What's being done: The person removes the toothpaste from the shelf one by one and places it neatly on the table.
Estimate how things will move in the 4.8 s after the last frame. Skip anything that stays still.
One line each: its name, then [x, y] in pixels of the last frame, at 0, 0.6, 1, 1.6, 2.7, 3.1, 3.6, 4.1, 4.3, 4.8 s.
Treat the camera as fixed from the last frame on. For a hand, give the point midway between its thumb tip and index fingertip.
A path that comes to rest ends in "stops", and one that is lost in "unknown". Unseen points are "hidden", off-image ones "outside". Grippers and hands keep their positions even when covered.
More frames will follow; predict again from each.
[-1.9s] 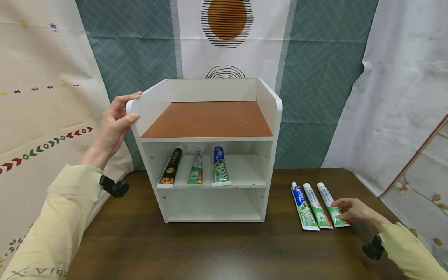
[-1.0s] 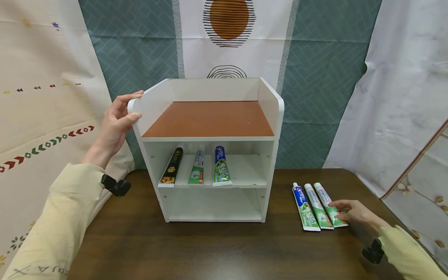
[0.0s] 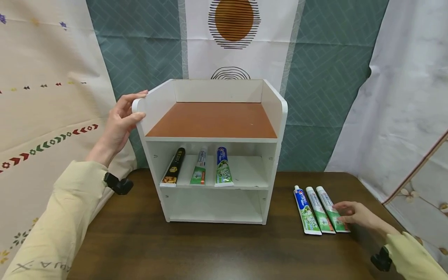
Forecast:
blue and green toothpaste tube: [223, 166] [223, 166] [223, 166] [223, 166] [223, 166] [221, 166] [222, 165] [221, 167] [220, 168] [222, 187]
right hand: [333, 214] [303, 199] [286, 192] [258, 192] [220, 174] [215, 174] [218, 174] [223, 176] [225, 177] [236, 192]

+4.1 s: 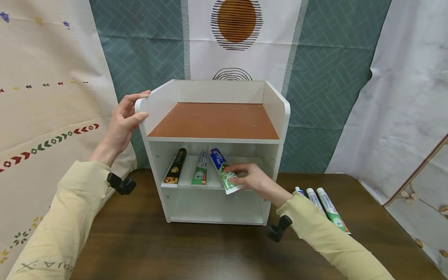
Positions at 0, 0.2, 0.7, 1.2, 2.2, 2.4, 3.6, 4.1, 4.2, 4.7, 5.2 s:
blue and green toothpaste tube: [223, 168] [222, 169] [224, 187] [247, 204] [303, 207] [317, 206] [334, 195] [342, 200] [344, 201] [344, 206] [345, 208]
right hand: [225, 176] [227, 177] [238, 192] [264, 202] [321, 206] [335, 206] [342, 202] [347, 206] [347, 208] [349, 214] [351, 218]

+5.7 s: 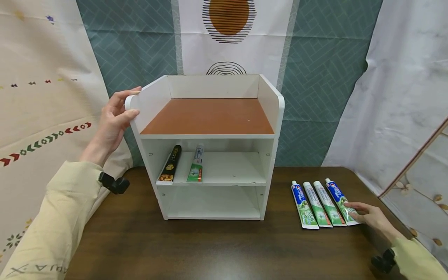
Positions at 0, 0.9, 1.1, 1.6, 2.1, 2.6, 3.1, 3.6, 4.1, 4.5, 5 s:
white and green toothpaste tube: [197, 164] [197, 164] [197, 164] [197, 164] [197, 164] [197, 164] [197, 164] [197, 164] [194, 164] [194, 166] [198, 174]
right hand: [345, 210] [341, 196] [333, 190] [296, 183] [266, 185] [230, 178] [202, 175] [191, 173] [187, 172] [188, 173] [197, 178]

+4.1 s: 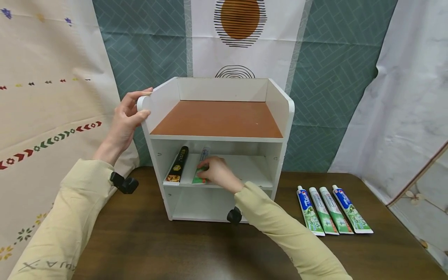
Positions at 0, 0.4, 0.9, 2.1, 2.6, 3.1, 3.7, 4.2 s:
white and green toothpaste tube: [202, 166] [201, 168] [205, 176] [241, 202] [270, 204] [305, 208] [328, 205] [336, 202]
right hand: [194, 173] [195, 174] [203, 180] [255, 209] [285, 209] [323, 213] [347, 213] [347, 211]

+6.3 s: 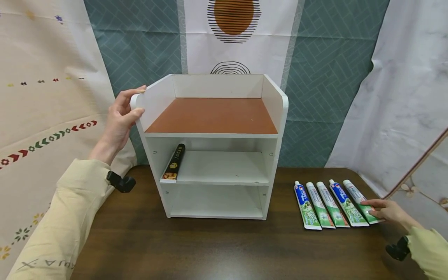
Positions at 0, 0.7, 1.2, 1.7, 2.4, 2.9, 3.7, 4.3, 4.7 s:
right hand: [362, 210] [364, 210] [363, 208] [363, 208] [344, 179] [311, 177] [273, 175] [229, 168] [210, 164]

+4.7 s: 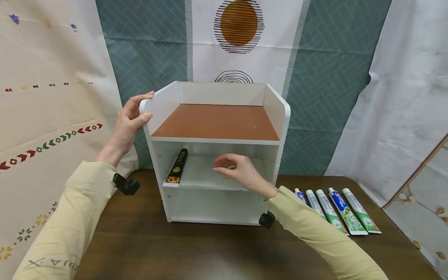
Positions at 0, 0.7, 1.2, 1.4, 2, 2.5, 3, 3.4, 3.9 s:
black toothpaste tube: [177, 166] [177, 166] [177, 166] [177, 166] [176, 165] [179, 170] [187, 173] [200, 174] [215, 181]
right hand: [213, 168] [179, 174] [170, 176] [169, 175] [166, 177] [172, 180] [187, 180] [204, 180] [226, 185]

